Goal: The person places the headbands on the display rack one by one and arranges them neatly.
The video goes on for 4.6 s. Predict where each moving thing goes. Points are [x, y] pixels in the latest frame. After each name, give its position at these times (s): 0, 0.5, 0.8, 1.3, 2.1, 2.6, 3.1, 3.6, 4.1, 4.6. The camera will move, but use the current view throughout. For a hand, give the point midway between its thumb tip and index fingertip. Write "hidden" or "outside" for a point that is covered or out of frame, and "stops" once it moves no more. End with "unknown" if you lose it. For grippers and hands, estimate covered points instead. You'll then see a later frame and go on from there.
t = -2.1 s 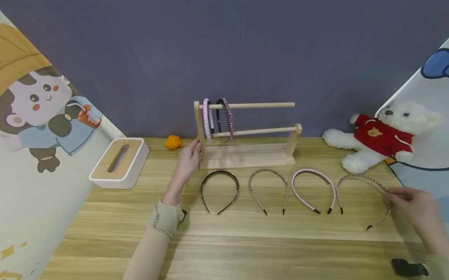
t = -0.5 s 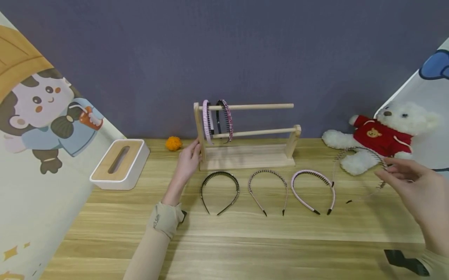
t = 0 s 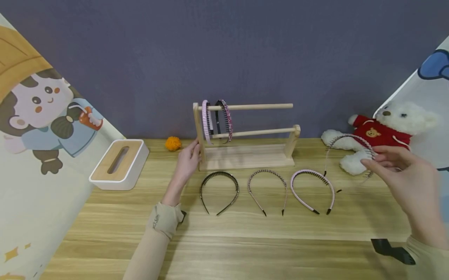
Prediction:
thin mauve toothed headband: [350, 159] [339, 146] [332, 137] [323, 127] [325, 116] [304, 111] [282, 110] [260, 111] [244, 113] [237, 118]
right hand: [374, 155] [362, 142] [353, 134] [343, 123] [334, 106] [314, 102] [289, 103] [266, 106] [249, 110] [241, 115]

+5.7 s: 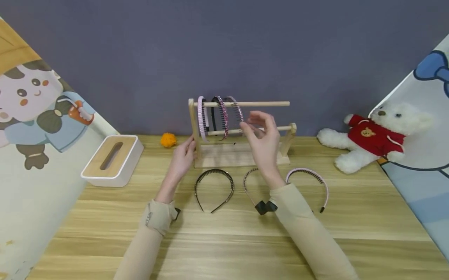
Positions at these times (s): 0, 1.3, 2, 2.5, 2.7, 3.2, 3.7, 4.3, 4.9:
light pink toothed headband: [308, 188] [308, 188] [308, 188] [302, 192] [299, 192] [302, 193] [306, 186] [310, 172] [316, 158]
right hand: [248, 118] [318, 166] [321, 180] [324, 181] [324, 182] [326, 182] [330, 176] [336, 163] [340, 152]

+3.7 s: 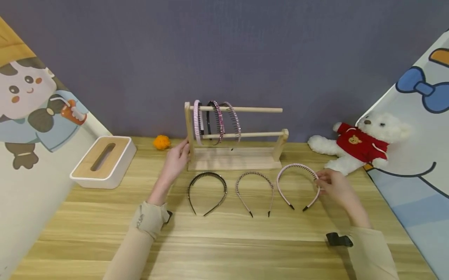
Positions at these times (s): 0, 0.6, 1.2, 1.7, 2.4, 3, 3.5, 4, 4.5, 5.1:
light pink toothed headband: [298, 184] [302, 169] [306, 153] [306, 138] [297, 122] [285, 115] [270, 113] [255, 112] [244, 120] [243, 122]
right hand: [320, 180] [325, 167] [329, 157] [327, 147] [315, 131] [300, 124] [283, 122] [265, 122] [253, 130] [250, 132]

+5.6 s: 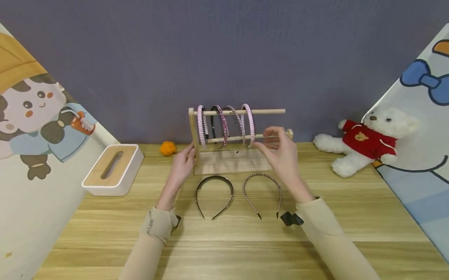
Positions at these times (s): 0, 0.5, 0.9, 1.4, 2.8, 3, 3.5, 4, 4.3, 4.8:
thin brown toothed headband: [262, 193] [262, 193] [262, 193] [262, 193] [266, 188] [268, 185] [282, 175] [297, 162] [306, 152] [315, 138]
right hand: [262, 139] [274, 169] [276, 175] [278, 181] [284, 180] [286, 177] [302, 168] [319, 159] [327, 153] [336, 142]

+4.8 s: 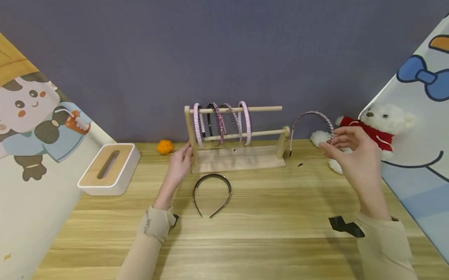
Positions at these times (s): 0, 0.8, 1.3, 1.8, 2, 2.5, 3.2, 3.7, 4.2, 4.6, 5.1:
thin brown toothed headband: [311, 135] [309, 113] [302, 108] [286, 107] [276, 107] [263, 114] [257, 121] stops
right hand: [333, 139] [328, 118] [319, 113] [300, 110] [291, 111] [275, 117] [266, 124] [267, 125] [262, 142] [241, 173] [232, 182]

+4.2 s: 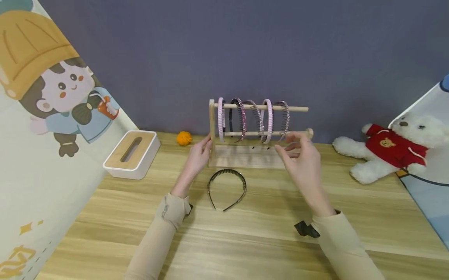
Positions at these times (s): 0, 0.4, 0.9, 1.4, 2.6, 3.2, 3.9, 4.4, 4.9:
black rhinestone headband: [227, 187] [227, 187] [227, 187] [227, 187] [230, 190] [236, 187] [268, 168] [293, 153] [324, 140]
right hand: [284, 142] [259, 171] [248, 179] [245, 183] [248, 184] [255, 179] [288, 162] [317, 152] [347, 144]

